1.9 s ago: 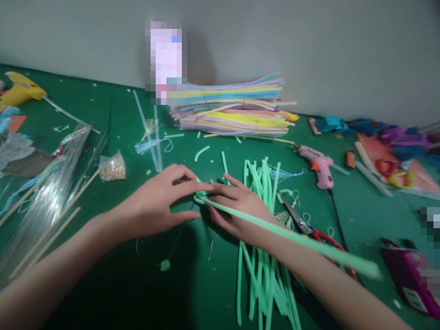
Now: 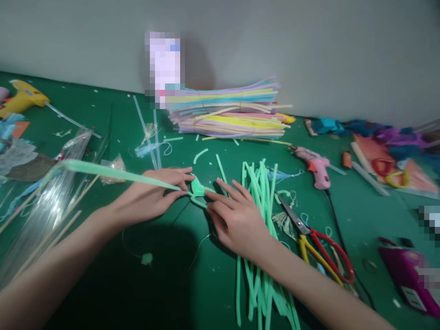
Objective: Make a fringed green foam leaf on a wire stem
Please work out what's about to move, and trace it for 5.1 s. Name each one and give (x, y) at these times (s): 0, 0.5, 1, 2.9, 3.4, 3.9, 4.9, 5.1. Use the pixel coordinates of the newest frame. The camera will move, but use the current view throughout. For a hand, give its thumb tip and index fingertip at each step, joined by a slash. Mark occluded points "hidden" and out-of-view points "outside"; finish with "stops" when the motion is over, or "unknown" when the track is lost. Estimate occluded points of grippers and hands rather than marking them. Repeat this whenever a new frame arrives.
green pipe-cleaner leaf on wire stem: (198, 189) (203, 191) (203, 188) (218, 189) (228, 165) (232, 154) (238, 159) (236, 158)
long green pipe cleaner: (127, 176) (109, 173) (110, 155) (170, 184) (130, 131) outside (112, 97) (109, 59)
left hand: (189, 190)/(187, 195) (191, 199)/(187, 204) (194, 194)/(191, 194) (180, 210)/(172, 231) (241, 178)/(233, 195) (231, 167)/(217, 179) (239, 174)/(215, 180) (234, 178)/(210, 181)
right hand: (212, 209)/(207, 209) (227, 210)/(223, 214) (214, 210)/(214, 193) (228, 193)/(228, 187) (266, 167)/(246, 167) (265, 166)/(247, 176) (261, 175)/(247, 179) (261, 171)/(248, 176)

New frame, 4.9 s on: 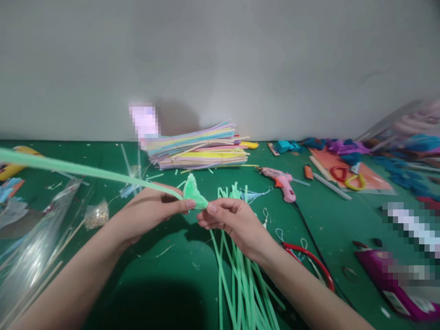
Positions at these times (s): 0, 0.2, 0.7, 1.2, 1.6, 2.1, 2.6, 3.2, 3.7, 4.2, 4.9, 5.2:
green pipe-cleaner leaf on wire stem: (193, 194) (193, 194) (191, 190) (203, 195) (208, 197) (207, 194) (203, 192) stops
long green pipe cleaner: (93, 172) (92, 152) (135, 155) (172, 173) (174, 139) (156, 112) (124, 135) (109, 133) (133, 138) (121, 135) (121, 135) (122, 140)
left hand: (196, 206)/(178, 214) (194, 210)/(175, 215) (191, 199)/(181, 208) (198, 205)/(192, 216) (204, 203)/(198, 217) (208, 200)/(202, 212) (205, 199)/(196, 214) (204, 196)/(197, 212) (203, 194)/(197, 209) (202, 195)/(196, 208) (204, 198)/(198, 213) (204, 196)/(199, 212)
right hand: (208, 206)/(203, 209) (208, 203)/(205, 206) (210, 206)/(206, 197) (200, 218)/(205, 203) (203, 211)/(206, 209) (213, 207)/(213, 209) (219, 204)/(217, 207) (222, 201)/(221, 201) (224, 197)/(220, 198) (219, 199)/(210, 205) (215, 203)/(211, 205) (216, 202)/(214, 204)

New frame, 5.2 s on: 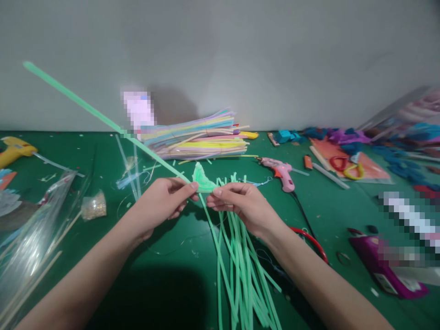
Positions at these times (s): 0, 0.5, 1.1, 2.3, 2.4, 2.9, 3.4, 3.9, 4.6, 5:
green pipe-cleaner leaf on wire stem: (202, 180) (202, 179) (211, 234) (208, 233) (208, 233) (207, 228) (216, 235) (210, 237) (201, 221) (209, 246)
long green pipe cleaner: (111, 125) (161, 122) (227, 172) (235, 203) (237, 205) (231, 225) (207, 166) (199, 174) (204, 173) (224, 182)
left hand: (202, 185)/(197, 201) (198, 184)/(193, 198) (208, 223)/(198, 236) (205, 224)/(196, 236) (204, 223)/(195, 235) (202, 221)/(197, 231) (211, 225)/(197, 236) (199, 227)/(189, 234) (198, 214)/(189, 222) (206, 237)/(194, 243)
right hand: (214, 190)/(212, 193) (213, 189)/(210, 194) (239, 173)/(235, 161) (229, 190)/(222, 182) (228, 192)/(223, 183) (224, 208)/(215, 202) (224, 183)/(217, 168) (230, 182)/(220, 179) (225, 175)/(208, 185) (222, 194)/(204, 189)

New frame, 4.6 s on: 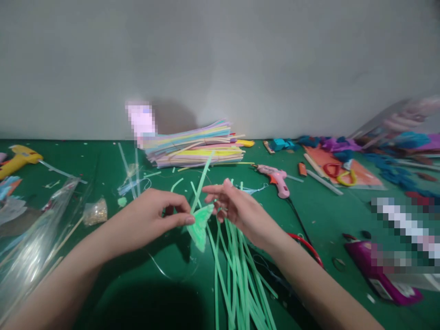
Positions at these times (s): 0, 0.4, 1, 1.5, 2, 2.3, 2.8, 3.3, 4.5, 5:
green pipe-cleaner leaf on wire stem: (199, 225) (206, 249) (191, 236) (205, 194) (199, 208) (199, 210) (199, 207) (196, 197) (192, 197) (189, 196)
long green pipe cleaner: (202, 181) (220, 189) (220, 209) (254, 193) (246, 189) (245, 192) (241, 189) (250, 189) (259, 204) (252, 213)
left hand: (196, 219)/(188, 226) (203, 241)/(192, 246) (187, 231)/(185, 234) (188, 191)/(176, 203) (207, 195)/(203, 198) (210, 200)/(206, 200) (206, 195)/(200, 197) (199, 188)/(196, 185) (205, 194)/(203, 194) (200, 192)/(201, 192)
right hand: (221, 182)/(206, 191) (218, 200)/(202, 195) (210, 223)/(200, 219) (223, 194)/(224, 186) (209, 207)/(209, 193) (209, 205)/(210, 199) (231, 189)/(222, 191) (231, 189)/(221, 189) (212, 203)/(209, 198) (212, 204)/(200, 192)

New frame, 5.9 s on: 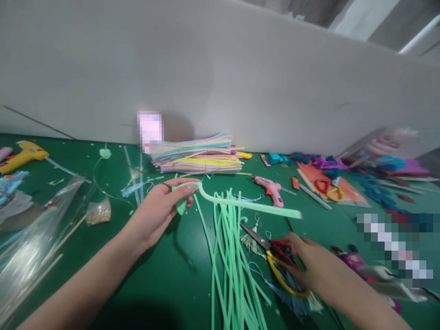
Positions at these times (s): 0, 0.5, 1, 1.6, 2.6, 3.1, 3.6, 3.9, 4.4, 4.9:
green pipe-cleaner leaf on wire stem: (183, 197) (181, 193) (175, 193) (171, 188) (184, 201) (186, 203) (186, 200) (177, 187) (179, 187) (194, 208)
long green pipe cleaner: (246, 205) (253, 188) (207, 124) (199, 121) (246, 177) (241, 176) (236, 181) stops
scissors with red and yellow handles: (275, 252) (297, 241) (263, 230) (228, 200) (222, 206) (222, 206) (222, 206) (226, 210) (217, 222) (226, 237)
left hand: (197, 184)/(198, 182) (188, 175)/(196, 179) (181, 177)/(185, 180) (174, 176)/(179, 175) (185, 185)/(191, 188) (187, 188)/(195, 190) (188, 187)/(197, 189) (196, 188)/(191, 182) (194, 189)/(195, 188) (201, 191)/(202, 201)
right hand: (290, 263)/(281, 249) (286, 243)/(291, 233) (254, 233)/(259, 208) (249, 205)/(220, 191) (222, 210)/(222, 191) (222, 210)/(223, 193) (218, 205)/(222, 205) (223, 210)/(230, 213) (224, 227)/(225, 223) (219, 203)/(214, 203)

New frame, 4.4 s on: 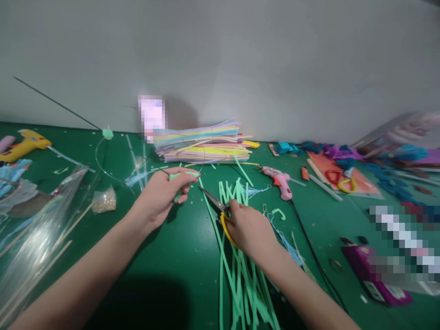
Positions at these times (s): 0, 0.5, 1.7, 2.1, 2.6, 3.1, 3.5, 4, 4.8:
green pipe-cleaner leaf on wire stem: (184, 175) (201, 198) (219, 192) (230, 177) (236, 193) (236, 188) (239, 191) (233, 204) (238, 200)
scissors with red and yellow handles: (223, 212) (233, 227) stops
left hand: (200, 177)/(201, 177) (209, 180)/(209, 191) (224, 199)/(211, 210) (221, 184)/(217, 176) (218, 192)/(220, 190) (226, 206)/(224, 196) (232, 211)/(228, 193) (226, 207)/(223, 201) (224, 200)/(227, 206)
right hand: (230, 217)/(231, 213) (228, 193)/(222, 192) (232, 193)/(230, 194) (246, 197)/(239, 188) (249, 194)/(242, 187) (245, 203)/(238, 200) (247, 205)/(242, 205) (263, 183)/(237, 200) (230, 219)/(233, 200)

